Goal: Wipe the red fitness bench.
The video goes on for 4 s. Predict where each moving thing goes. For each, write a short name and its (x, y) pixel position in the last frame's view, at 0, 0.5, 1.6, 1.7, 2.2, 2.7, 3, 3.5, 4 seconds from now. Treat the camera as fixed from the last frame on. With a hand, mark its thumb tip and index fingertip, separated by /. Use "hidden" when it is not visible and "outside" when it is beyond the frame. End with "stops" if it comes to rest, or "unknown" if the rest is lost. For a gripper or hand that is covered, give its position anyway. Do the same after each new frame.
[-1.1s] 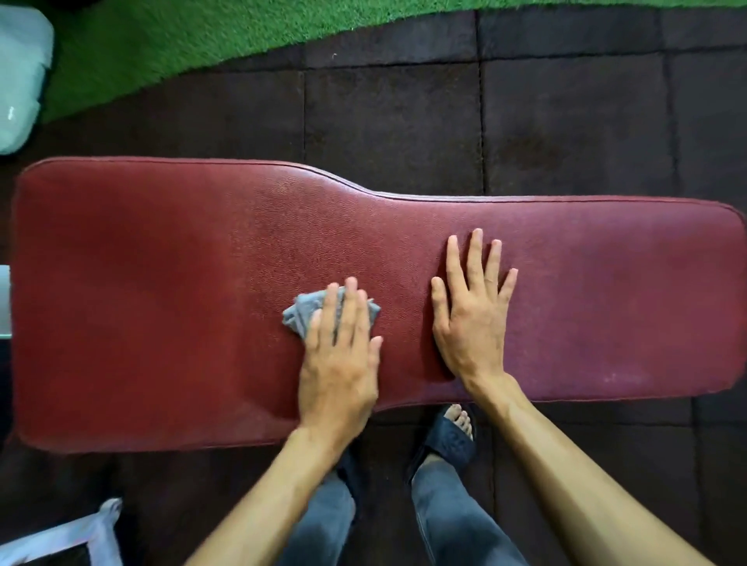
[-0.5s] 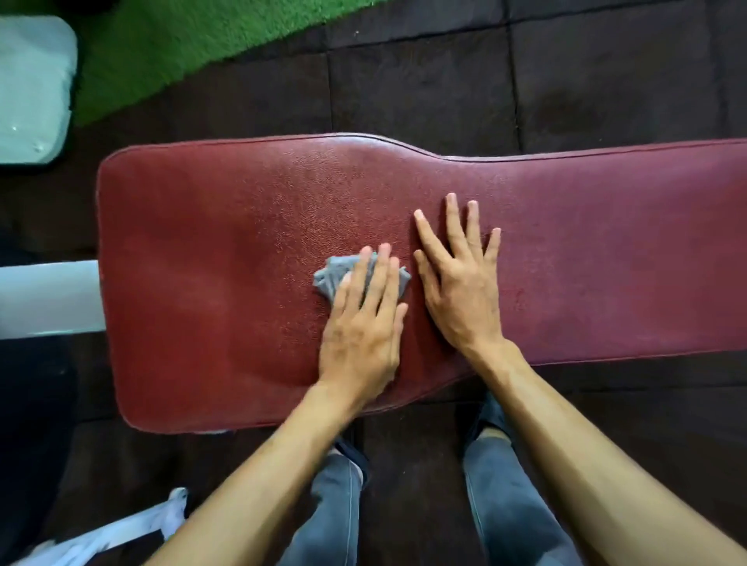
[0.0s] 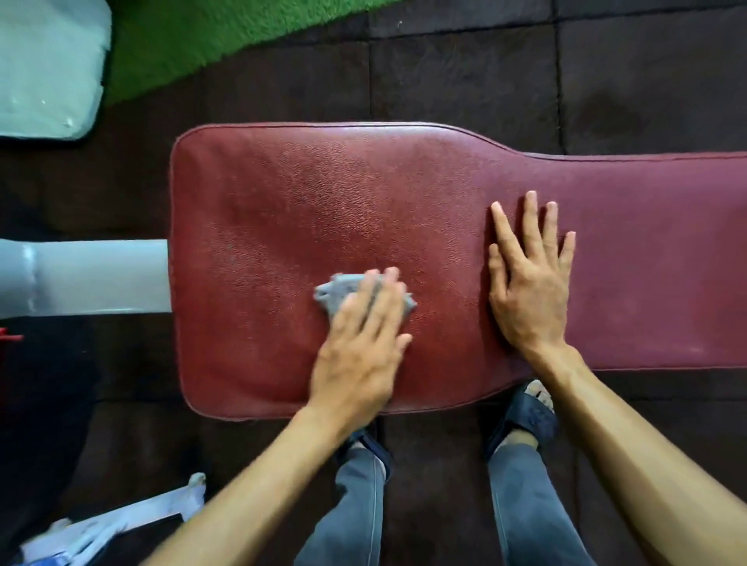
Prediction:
blue-grey cleaning cloth: (357, 299) (269, 307) (460, 296) (529, 279) (557, 283) (614, 244) outside outside outside
left hand: (402, 332)/(396, 284) (325, 330)/(307, 282) (507, 326)/(492, 276) (577, 316)/(571, 267) (597, 323)/(591, 272) (653, 266)/(630, 223) outside (719, 239)/(709, 195) (724, 243)/(706, 194)
right hand: (495, 249)/(502, 206) (431, 257)/(445, 210) (636, 278)/(655, 230) (637, 279)/(658, 230) (700, 284)/(727, 235) outside outside outside outside

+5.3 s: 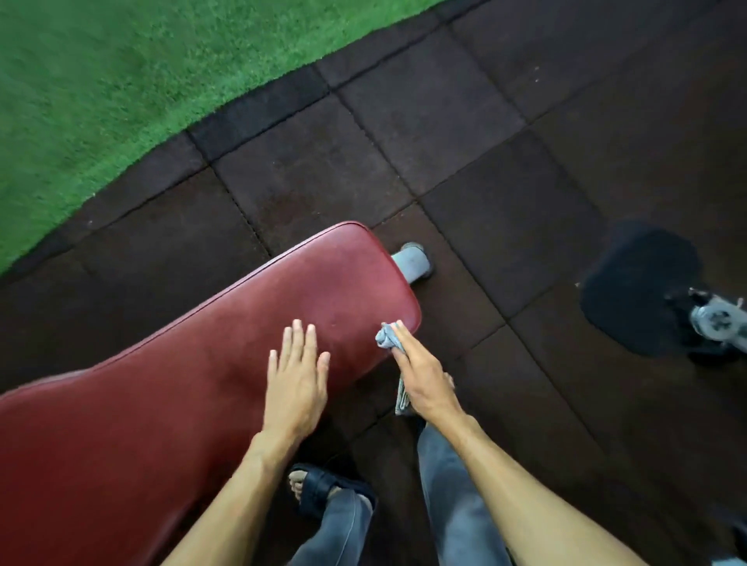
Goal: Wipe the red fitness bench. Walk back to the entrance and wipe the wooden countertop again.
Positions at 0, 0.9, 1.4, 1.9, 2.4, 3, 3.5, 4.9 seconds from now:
blue-grey cleaning cloth: (394, 350) outside outside outside outside outside outside outside
left hand: (325, 353)/(308, 327) outside outside outside outside outside outside outside
right hand: (394, 349)/(393, 322) outside outside outside outside outside outside outside

